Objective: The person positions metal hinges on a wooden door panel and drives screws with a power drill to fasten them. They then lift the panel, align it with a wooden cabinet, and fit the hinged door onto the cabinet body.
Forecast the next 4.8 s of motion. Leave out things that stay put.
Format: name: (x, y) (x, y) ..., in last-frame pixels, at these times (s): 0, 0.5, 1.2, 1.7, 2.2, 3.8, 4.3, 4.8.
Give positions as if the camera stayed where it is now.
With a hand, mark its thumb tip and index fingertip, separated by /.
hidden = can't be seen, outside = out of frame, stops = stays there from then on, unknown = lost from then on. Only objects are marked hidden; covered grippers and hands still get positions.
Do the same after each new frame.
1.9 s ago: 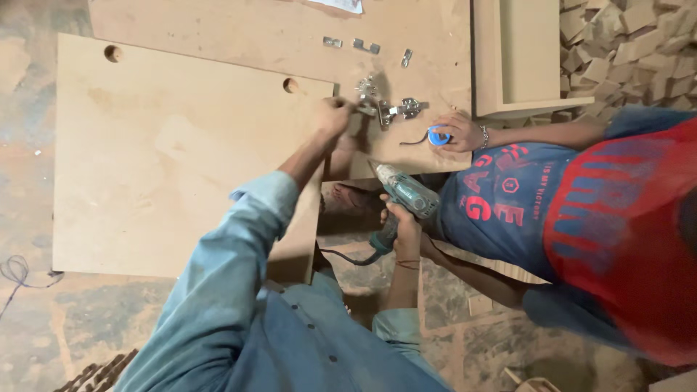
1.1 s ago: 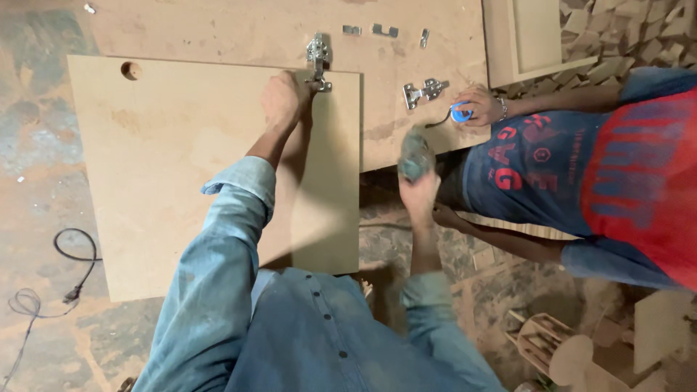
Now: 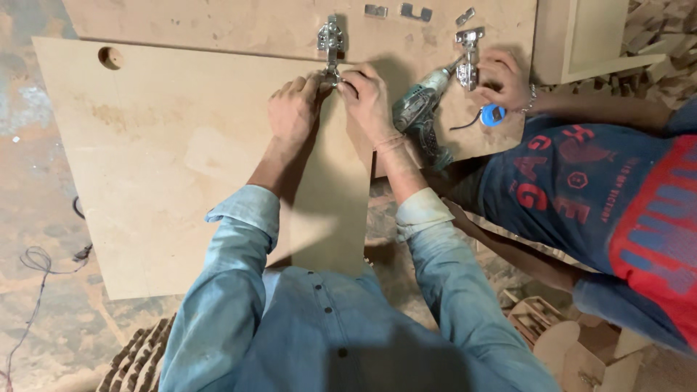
silver concealed cabinet hinge: (331, 51) (333, 47) (333, 44) (332, 47) (332, 52) (340, 74) (339, 71) (341, 57)
left hand: (328, 87)/(318, 73) (283, 106)/(283, 100) (290, 131)/(282, 112) (317, 79)/(318, 68) (317, 80)/(319, 73) unknown
right hand: (340, 86)/(342, 75) (342, 83)/(343, 75) (341, 77)/(342, 68) (340, 77)/(340, 69) (341, 80)/(342, 72) (348, 79)/(353, 73) (347, 77)/(352, 69) (347, 71)/(353, 67)

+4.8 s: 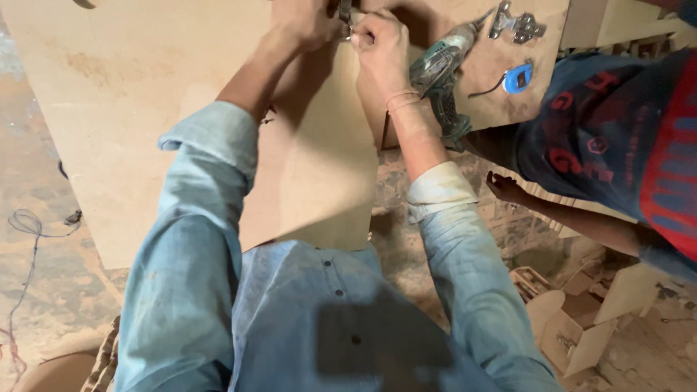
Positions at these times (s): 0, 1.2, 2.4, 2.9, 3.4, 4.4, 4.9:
silver concealed cabinet hinge: (346, 17) (340, 27) (356, 19) outside (362, 35) outside (397, 49)
left hand: (337, 17)/(330, 5) (330, 39)/(322, 27) (336, 67)/(345, 37) (344, 30)/outside (335, 37)/(348, 32) (345, 103)/(342, 85) (346, 103)/(343, 85)
right hand: (353, 34)/(359, 30) (352, 35)/(358, 31) (330, 1)/(353, 5) outside (357, 40)/(382, 13) outside (401, 20)/(379, 9)

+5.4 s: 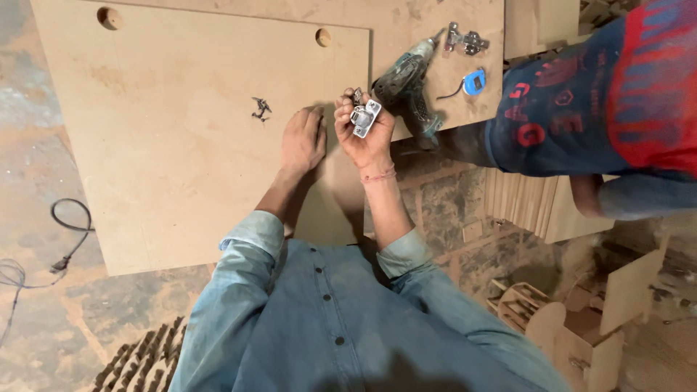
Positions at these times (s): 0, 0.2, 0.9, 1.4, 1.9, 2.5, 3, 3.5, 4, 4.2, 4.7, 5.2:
silver concealed cabinet hinge: (363, 113) (357, 114) (382, 167) (368, 173) (366, 176) (350, 177) (340, 184) (349, 205) (356, 210) (374, 209) (376, 208) (364, 207)
left hand: (323, 123)/(321, 108) (322, 123)/(321, 106) (320, 130)/(321, 119) (322, 132)/(323, 122) (322, 132)/(324, 123) (334, 182)/(340, 158) (333, 174)/(336, 161) (340, 190)/(339, 185) (344, 199)/(339, 195) (356, 196)/(350, 192) (353, 196)/(348, 195) (341, 196)/(339, 196)
right hand: (368, 95)/(351, 94) (371, 100)/(358, 98) (375, 165)/(391, 154) (360, 177)/(371, 166) (362, 177)/(372, 155) (355, 188)/(367, 169) (345, 183)/(340, 178) (339, 208)/(343, 198) (355, 223)/(350, 211) (376, 220)/(368, 210) (390, 218)/(371, 210) (385, 216)/(362, 206)

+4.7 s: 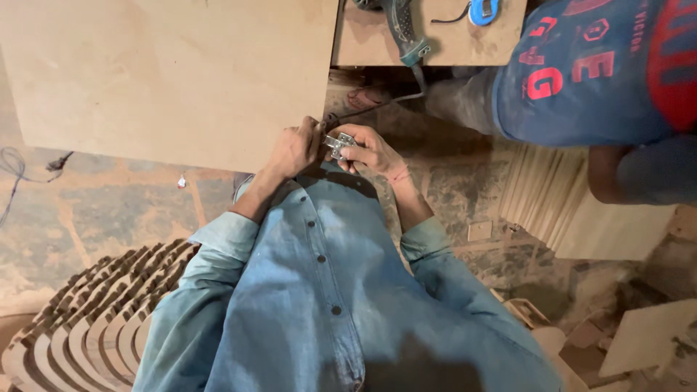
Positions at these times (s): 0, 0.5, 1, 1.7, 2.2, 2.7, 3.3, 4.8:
silver concealed cabinet hinge: (339, 144) (329, 144) (337, 143) (327, 119) (330, 123) (332, 125) (332, 127) (343, 95)
left hand: (319, 129)/(315, 128) (309, 128)/(308, 129) (319, 133)/(321, 124) (311, 134)/(310, 112) (313, 136)/(314, 112) (315, 139)/(315, 118) (308, 140)/(308, 113) (270, 127)/(269, 111)
right hand: (344, 151)/(329, 141) (342, 150)/(323, 138) (347, 129)/(332, 136) (330, 121)/(328, 112) (328, 122)/(332, 118) (328, 126)/(336, 125) (331, 127)/(338, 126) (339, 95)/(346, 94)

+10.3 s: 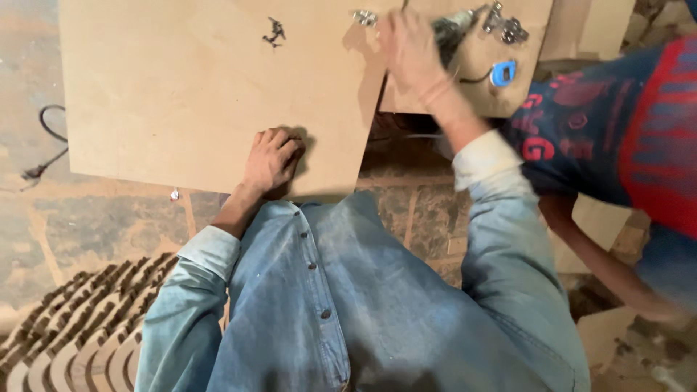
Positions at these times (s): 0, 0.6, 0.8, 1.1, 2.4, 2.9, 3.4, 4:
silver concealed cabinet hinge: (370, 20) (363, 137) (359, 139) (365, 144) hidden hidden outside outside
left hand: (298, 156)/(301, 145) (296, 154)/(300, 145) (316, 158)/(323, 139) (338, 168)/(354, 142) (300, 136)/(305, 108) (319, 28)/outside (345, 8)/outside outside
right hand: (377, 48)/(382, 32) (373, 155)/(372, 129) (379, 149)/(371, 128) (371, 165)/(374, 135) unknown

